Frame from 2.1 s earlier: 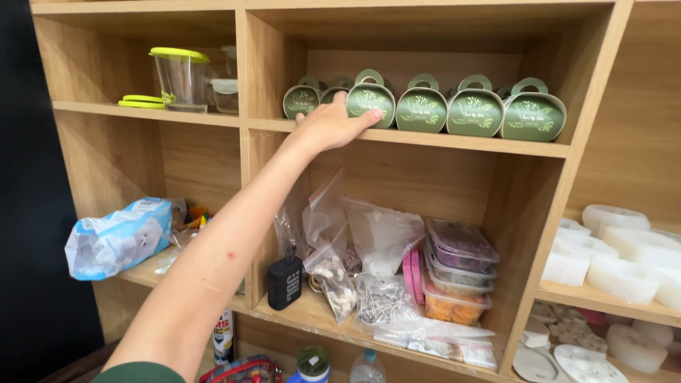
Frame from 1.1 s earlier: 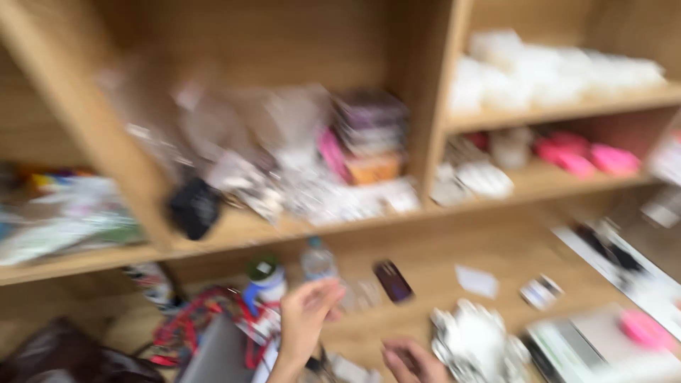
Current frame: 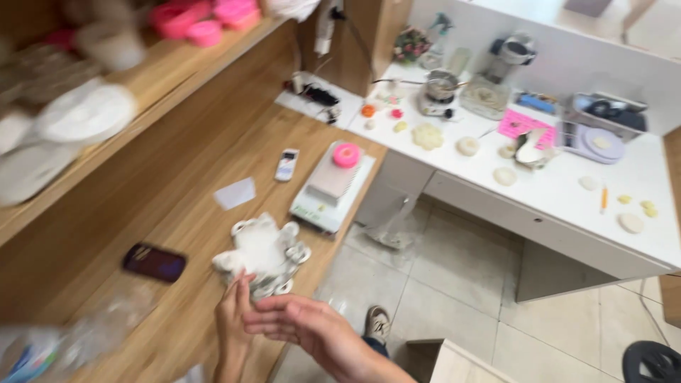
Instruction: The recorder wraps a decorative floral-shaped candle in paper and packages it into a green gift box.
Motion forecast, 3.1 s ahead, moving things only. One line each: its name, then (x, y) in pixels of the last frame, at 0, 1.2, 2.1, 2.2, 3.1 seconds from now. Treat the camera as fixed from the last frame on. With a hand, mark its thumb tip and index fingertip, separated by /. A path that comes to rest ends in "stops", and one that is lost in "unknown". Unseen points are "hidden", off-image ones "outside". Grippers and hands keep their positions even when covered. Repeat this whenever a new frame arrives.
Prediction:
white flower-shaped candle: (588, 183) (588, 183) (588, 183) (588, 183) (486, 133)
left hand: (255, 285)/(257, 270) (435, 126)/(447, 133) (472, 126)/(482, 132) (474, 129)/(483, 134) (454, 163)/(459, 161)
right hand: (296, 297)/(264, 299) (537, 173)/(546, 189) (567, 158)/(580, 154) (568, 175)/(579, 164) (491, 145)/(481, 137)

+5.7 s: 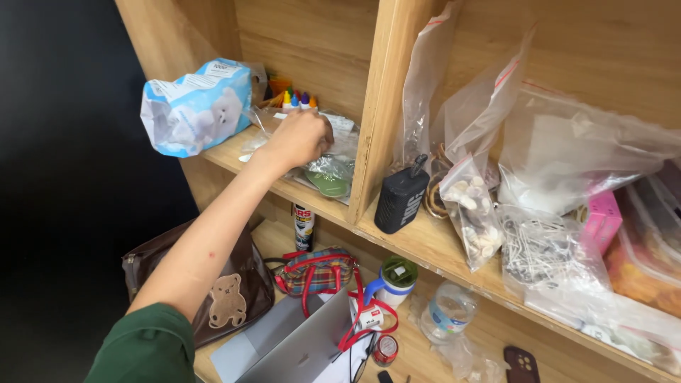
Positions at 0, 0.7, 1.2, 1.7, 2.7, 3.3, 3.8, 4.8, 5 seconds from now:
printed paper wrapper pouch: hidden (370, 280) (417, 355) (441, 379) outside outside outside outside outside
left hand: (324, 146)/(326, 142) (334, 268)/(361, 255) (391, 340)/(408, 334) (423, 360)/(433, 332) (429, 370)/(438, 366) (422, 368)/(422, 370) (413, 371)/(411, 377) (323, 361)/(327, 360) (345, 352)/(348, 349)

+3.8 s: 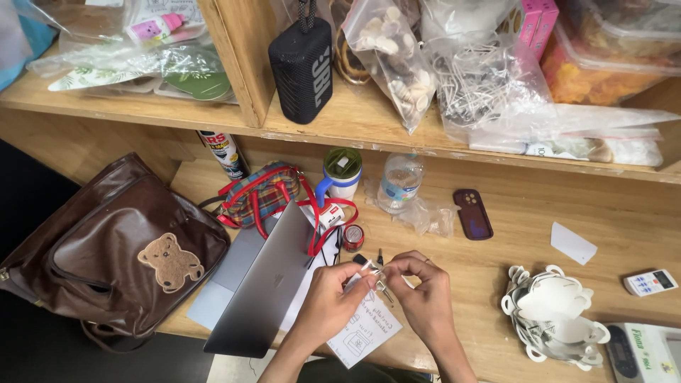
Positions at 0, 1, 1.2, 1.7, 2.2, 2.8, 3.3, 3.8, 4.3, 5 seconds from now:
white flower-shaped candle: hidden hidden (444, 307) (444, 307) (451, 310) (460, 322) (509, 285) (506, 276) (515, 278) (517, 274)
printed paper wrapper pouch: (364, 323) (291, 335) (305, 317) (337, 314) (391, 307) (390, 300) (406, 299) (436, 315) (445, 308) (454, 305)
left hand: (374, 280)/(374, 285) (286, 297)/(290, 294) (305, 282)/(309, 278) (341, 279)/(343, 273) (403, 283)/(394, 261) (407, 280)/(397, 261) (427, 288)/(422, 269) (445, 287)/(437, 277) (446, 282)/(449, 247) (450, 275)/(452, 238)
right hand: (388, 272)/(387, 270) (397, 228)/(398, 218) (416, 242)/(423, 221) (437, 284)/(446, 272) (439, 304)/(441, 295) (445, 335)/(459, 312) (484, 296)/(479, 283) (472, 283)/(484, 263) (476, 281)/(480, 258) (482, 277)/(496, 262)

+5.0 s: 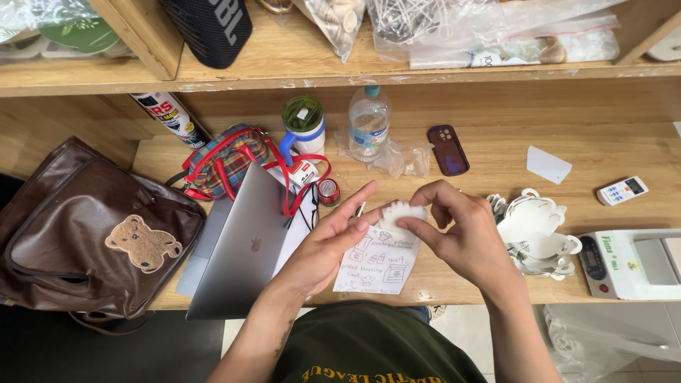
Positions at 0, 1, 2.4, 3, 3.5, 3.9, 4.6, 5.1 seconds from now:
printed paper wrapper pouch: (378, 256) (377, 240) (393, 243) (401, 254) (397, 251) (396, 253) (383, 251) (363, 214)
left hand: (367, 226)/(374, 186) (347, 206)/(357, 167) (362, 212)/(367, 212) (361, 215)/(379, 209) (353, 219)/(370, 219) (382, 240)/(384, 212) (372, 229)/(382, 236) (350, 205)/(359, 206)
right hand: (402, 222)/(417, 204) (412, 221)/(409, 215) (436, 221)/(436, 206) (457, 231)/(450, 232) (463, 231)/(447, 236) (437, 238)/(433, 207) (405, 248)/(399, 235) (444, 214)/(443, 210)

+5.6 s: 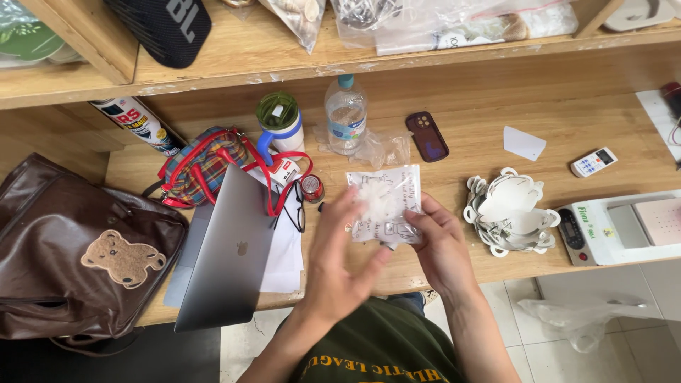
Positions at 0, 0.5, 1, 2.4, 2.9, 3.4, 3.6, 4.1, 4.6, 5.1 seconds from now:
white flower-shaped candle: (381, 201) (370, 205) (378, 209) (369, 202) (376, 200) (380, 197) (378, 196) (374, 203) (403, 212) hidden
printed paper wrapper pouch: (385, 205) (383, 210) (387, 216) (380, 209) (386, 208) (388, 207) (387, 205) (385, 213) (409, 223) (478, 263)
left hand: (389, 249)/(363, 202) (378, 235)/(377, 233) (385, 246)/(384, 229) (369, 234)/(374, 225) (359, 222)/(362, 226) (361, 224)/(353, 217) (365, 223)/(355, 222) (360, 229)/(350, 225) (385, 214)/(377, 216) (451, 222)/(450, 230)
right hand: (411, 213)/(399, 195) (409, 220)/(400, 197) (402, 221)/(398, 197) (415, 218)/(430, 170) (419, 218)/(413, 199) (417, 237)/(414, 204) (422, 225)/(418, 198) (424, 237)/(420, 202) (446, 225)/(439, 212) (525, 245)/(514, 249)

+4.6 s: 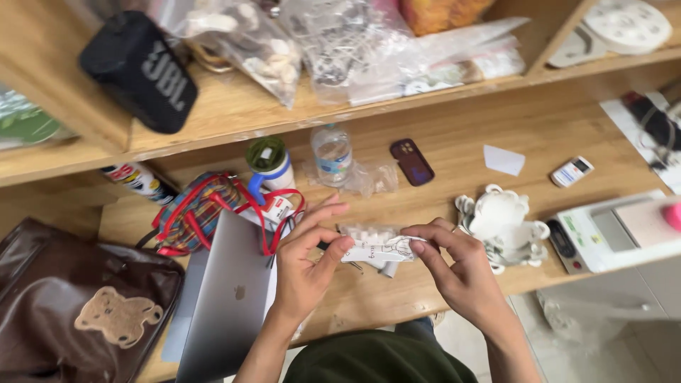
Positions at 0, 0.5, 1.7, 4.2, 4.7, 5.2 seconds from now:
printed paper wrapper pouch: (377, 246) (449, 277) (596, 259) (623, 248) (616, 262) (587, 243)
left hand: (352, 239)/(345, 242) (418, 239)/(420, 247) (537, 258)/(551, 253) unknown
right hand: (412, 243)/(406, 231) (490, 255)/(482, 260) (628, 236)/(617, 234) (642, 233)/(642, 246) (617, 238)/(609, 247) (601, 230)/(591, 239)

